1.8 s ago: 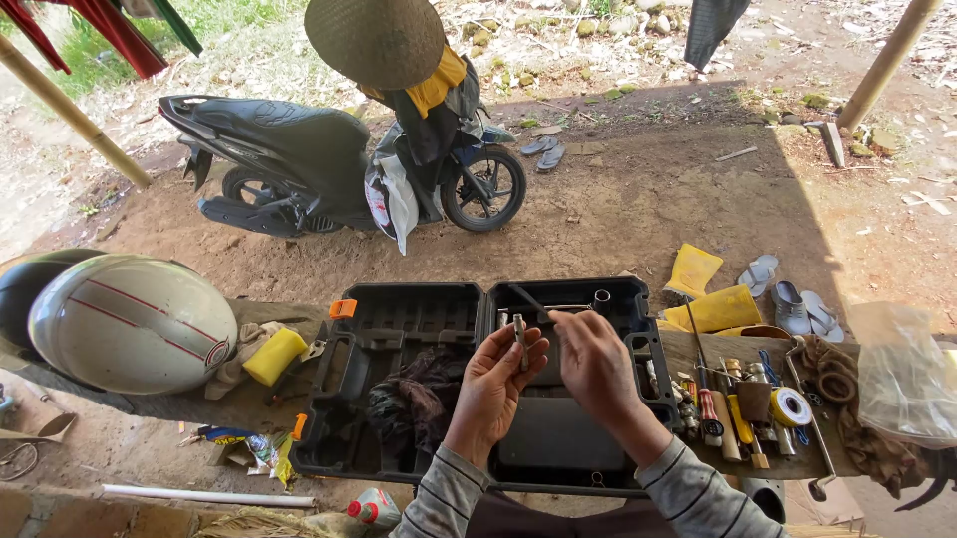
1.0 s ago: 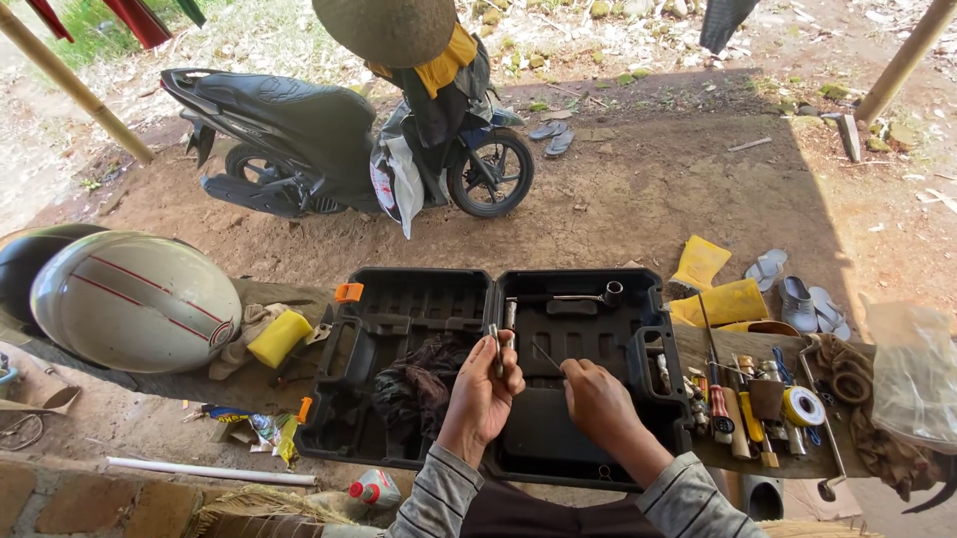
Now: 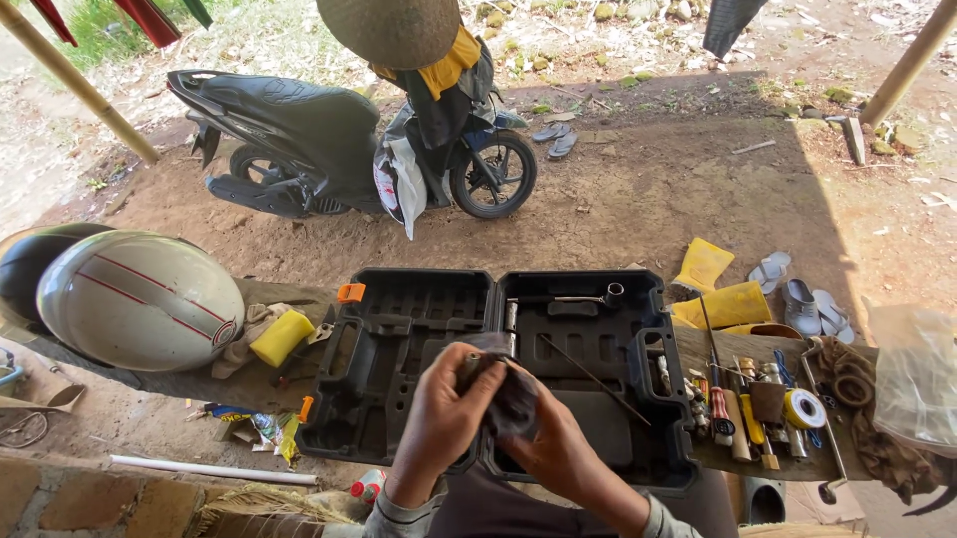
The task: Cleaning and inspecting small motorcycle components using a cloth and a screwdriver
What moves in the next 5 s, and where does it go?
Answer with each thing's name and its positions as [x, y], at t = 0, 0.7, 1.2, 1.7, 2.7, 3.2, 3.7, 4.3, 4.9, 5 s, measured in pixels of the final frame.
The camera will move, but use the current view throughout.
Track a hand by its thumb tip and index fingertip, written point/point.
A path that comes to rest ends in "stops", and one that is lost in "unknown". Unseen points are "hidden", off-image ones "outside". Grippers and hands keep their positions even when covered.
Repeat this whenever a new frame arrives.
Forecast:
small silver metal socket: hidden hidden [560, 338] [561, 340] [564, 344] [551, 339] [538, 335] [545, 324] [554, 333] [556, 334]
dark dirty rag: [501, 389] [590, 363] [599, 359] [584, 371] [593, 356] [588, 364] [590, 360] [596, 362] [577, 359] [583, 356]
left hand: [502, 368]/[494, 381] [546, 366]/[553, 354] [547, 350]/[557, 342] [543, 353]/[554, 359] [550, 357]/[558, 368] [544, 354]/[547, 373] [544, 340]/[552, 326] [540, 347]/[568, 339] [551, 366]/[570, 349] [550, 362]/[569, 347]
right hand: [493, 429]/[507, 365] [570, 371]/[593, 310] [609, 320]/[592, 312] [576, 356]/[559, 333] [586, 314]/[561, 320] [570, 335]/[557, 328] [574, 344]/[573, 344] [593, 322]/[583, 301] [576, 346]/[562, 345] [568, 321]/[552, 319]

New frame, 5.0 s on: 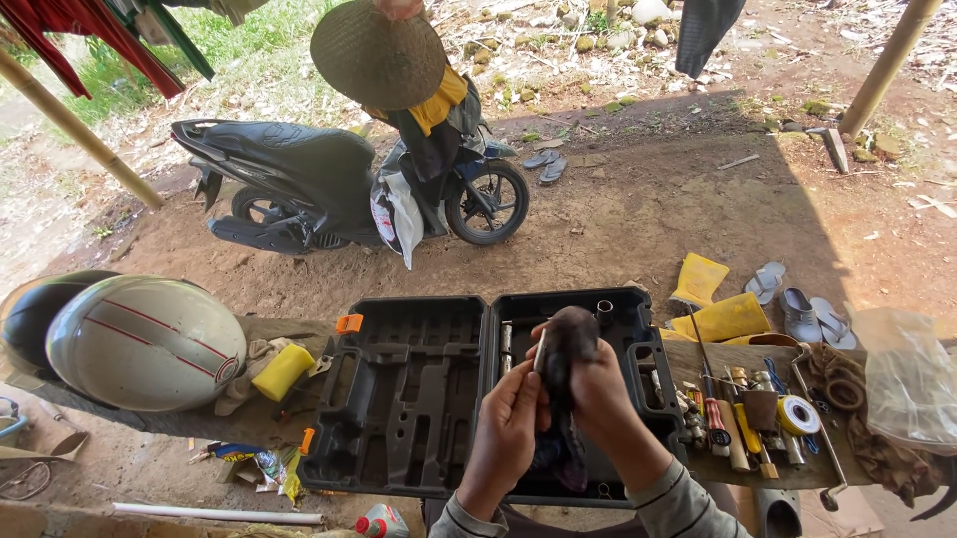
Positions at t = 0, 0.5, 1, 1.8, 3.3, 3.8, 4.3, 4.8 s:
small silver metal socket: [540, 351] [535, 351] [530, 350] [528, 352] [526, 349] [521, 343] [517, 337] [509, 334]
dark dirty rag: [565, 371] [555, 377] [562, 377] [557, 376] [569, 375] [564, 371] [567, 365] [548, 360]
left hand: [536, 379]/[554, 363] [534, 377]/[539, 368] [513, 368]/[526, 379] [513, 368]/[528, 381] [514, 371]/[530, 400] [540, 383]/[544, 405] [509, 361]/[537, 379] [503, 362]/[532, 365]
right hand: [552, 339]/[537, 337] [539, 359]/[532, 343] [559, 335]/[529, 323] [548, 348]/[523, 325] [583, 313]/[545, 300] [550, 353]/[533, 373] [582, 352]/[568, 334] [550, 363]/[519, 348]

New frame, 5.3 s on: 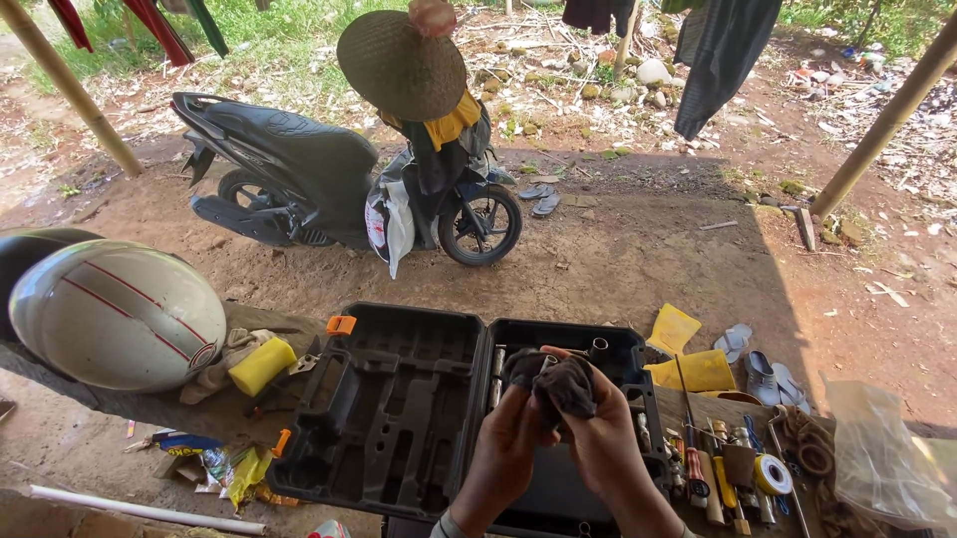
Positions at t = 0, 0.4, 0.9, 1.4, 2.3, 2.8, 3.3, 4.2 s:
dark dirty rag: [556, 386] [550, 396] [566, 397] [555, 406] [563, 412] [562, 411] [564, 411] [551, 419]
left hand: [538, 398]/[554, 401] [540, 405]/[543, 427] [526, 372]/[533, 339] [545, 368]/[554, 362] [530, 363]/[532, 359] [545, 376]/[546, 357] [544, 379]/[551, 370] [536, 391]/[551, 371]
right hand: [546, 386]/[542, 351] [543, 401]/[540, 404] [556, 379]/[562, 400] [548, 402]/[547, 405] [585, 375]/[542, 367] [555, 381]/[541, 381] [557, 384]/[548, 374] [541, 409]/[540, 396]

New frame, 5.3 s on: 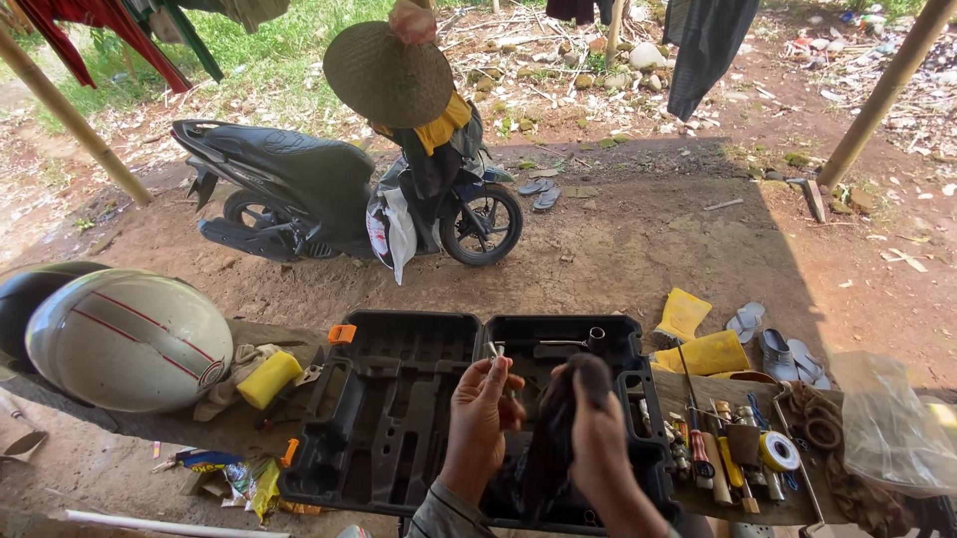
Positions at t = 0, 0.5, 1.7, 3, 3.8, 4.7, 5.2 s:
small silver metal socket: [495, 354] [503, 350] hidden [519, 374] [536, 380] [552, 384] [549, 384]
dark dirty rag: [564, 411] [560, 367] [545, 366] [559, 381] [571, 381] [578, 397] [578, 402]
left hand: [500, 361]/[507, 369] [503, 375]/[516, 368] [503, 375]/[523, 382] [502, 385]/[521, 386] [520, 393]/[525, 383] [539, 401]/[544, 416] [541, 406]/[551, 431]
right hand: [582, 372]/[555, 376] [541, 367]/[549, 320] [542, 346]/[506, 339] [581, 338]/[546, 335] [572, 355]/[538, 358] [558, 384]/[562, 370] [550, 397]/[547, 392]

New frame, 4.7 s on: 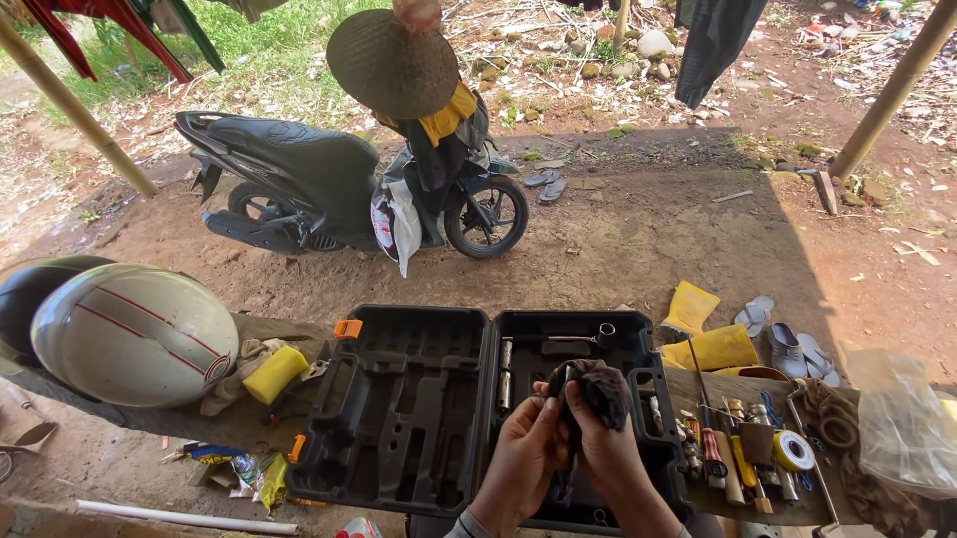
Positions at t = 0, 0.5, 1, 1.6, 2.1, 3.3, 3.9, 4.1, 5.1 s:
small silver metal socket: [565, 383] [561, 383] [520, 384] [476, 386] [526, 401] [512, 355] [511, 358] stops
dark dirty rag: [592, 396] [591, 401] [569, 411] [519, 444] [541, 467] [546, 464] [546, 459] [547, 459] hidden
left hand: [551, 400]/[556, 416] [553, 405]/[564, 430] [521, 411]/[535, 426] [482, 410]/[496, 425] [528, 427]/[525, 447] [542, 454]/[530, 452] [542, 450]/[530, 449] [544, 452]/[533, 449] [522, 407]/[533, 426]
right hand: [571, 383]/[575, 368] [563, 396]/[559, 390] [550, 401]/[554, 391] [537, 427]/[534, 422] [537, 414]/[534, 409] [515, 359]/[515, 360] [521, 367]/[519, 367] [522, 364]/[516, 367] [524, 468]/[543, 414]

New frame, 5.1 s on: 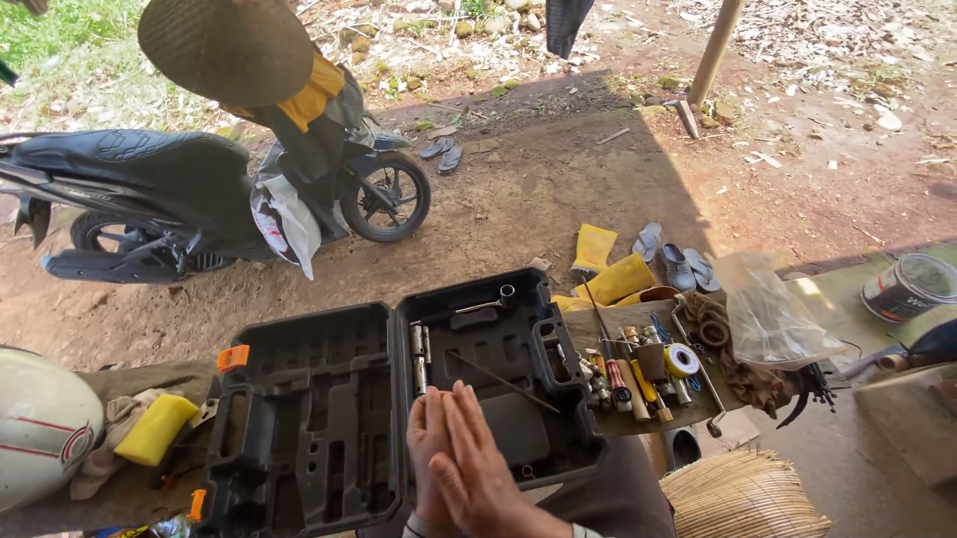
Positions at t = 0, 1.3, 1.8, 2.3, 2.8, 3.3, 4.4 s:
left hand: [432, 394]/[447, 409] [502, 407]/[494, 379] [505, 420]/[482, 380] [503, 421]/[483, 384] stops
right hand: [437, 459]/[450, 397] [639, 385]/[641, 371] [618, 392]/[628, 373] [579, 341]/[596, 331] [634, 351]/[653, 322] [637, 371]/[647, 333] [640, 375]/[653, 364]

